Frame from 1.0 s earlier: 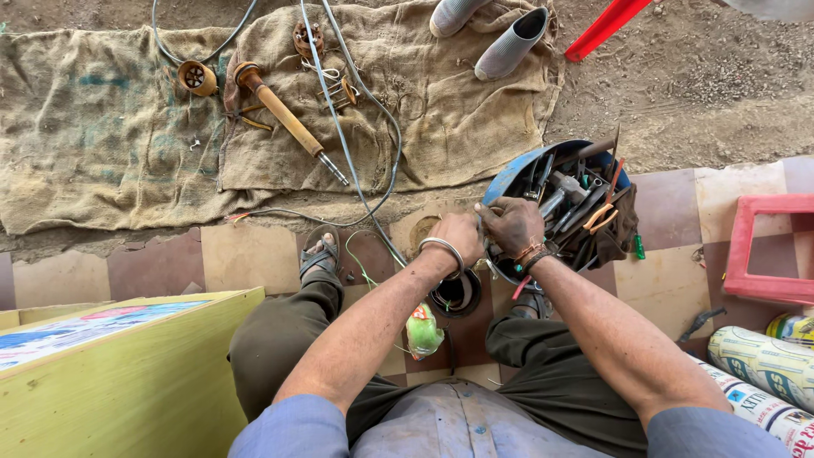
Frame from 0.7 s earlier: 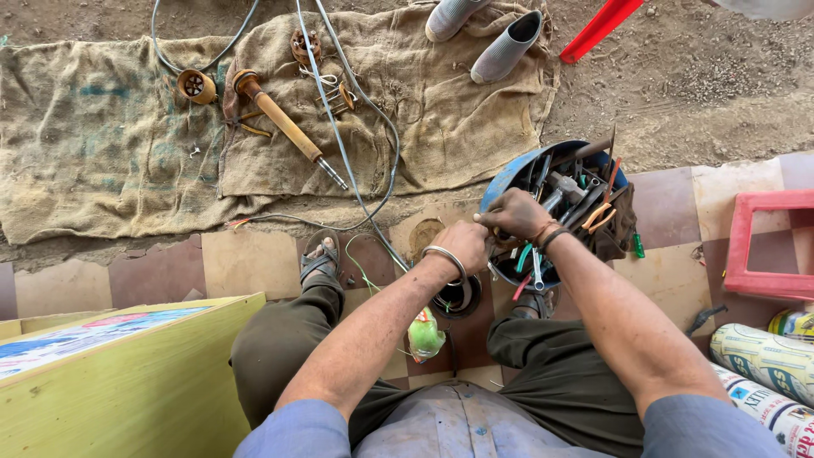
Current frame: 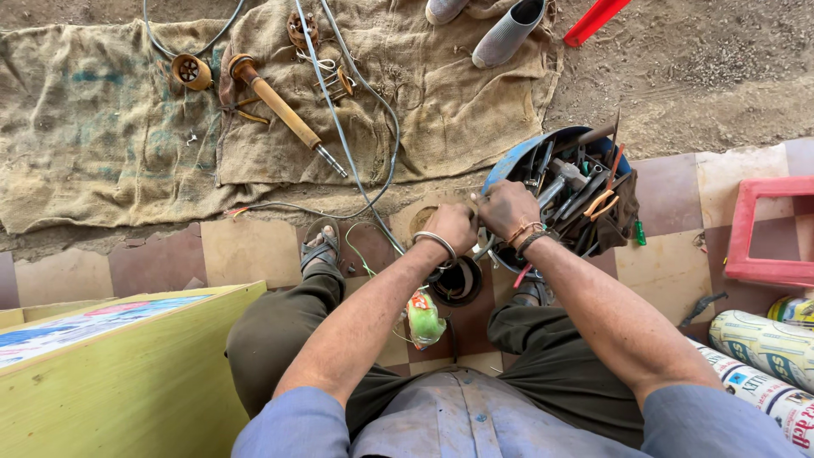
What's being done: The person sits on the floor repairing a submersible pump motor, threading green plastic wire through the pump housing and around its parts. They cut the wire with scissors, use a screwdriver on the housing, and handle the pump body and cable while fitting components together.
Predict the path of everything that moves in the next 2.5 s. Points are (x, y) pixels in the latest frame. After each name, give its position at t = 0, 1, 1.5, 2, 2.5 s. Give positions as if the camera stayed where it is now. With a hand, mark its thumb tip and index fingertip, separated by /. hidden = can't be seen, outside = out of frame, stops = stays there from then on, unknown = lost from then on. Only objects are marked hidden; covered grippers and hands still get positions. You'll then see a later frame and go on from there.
brown metal ring: hidden (487, 217) (487, 214) (473, 201) (470, 205)
grey pump cable: (483, 242) (471, 220) (461, 217) (448, 243) (450, 249)
left hand: (481, 217)/(471, 222) (463, 211)/(469, 227) (447, 200)/(453, 215) (448, 192)/(457, 195) (451, 197)/(461, 201)
right hand: (471, 194)/(485, 198) (475, 181)/(479, 194) (475, 187)/(476, 185) (467, 297)/(472, 286) (449, 304)/(442, 280)

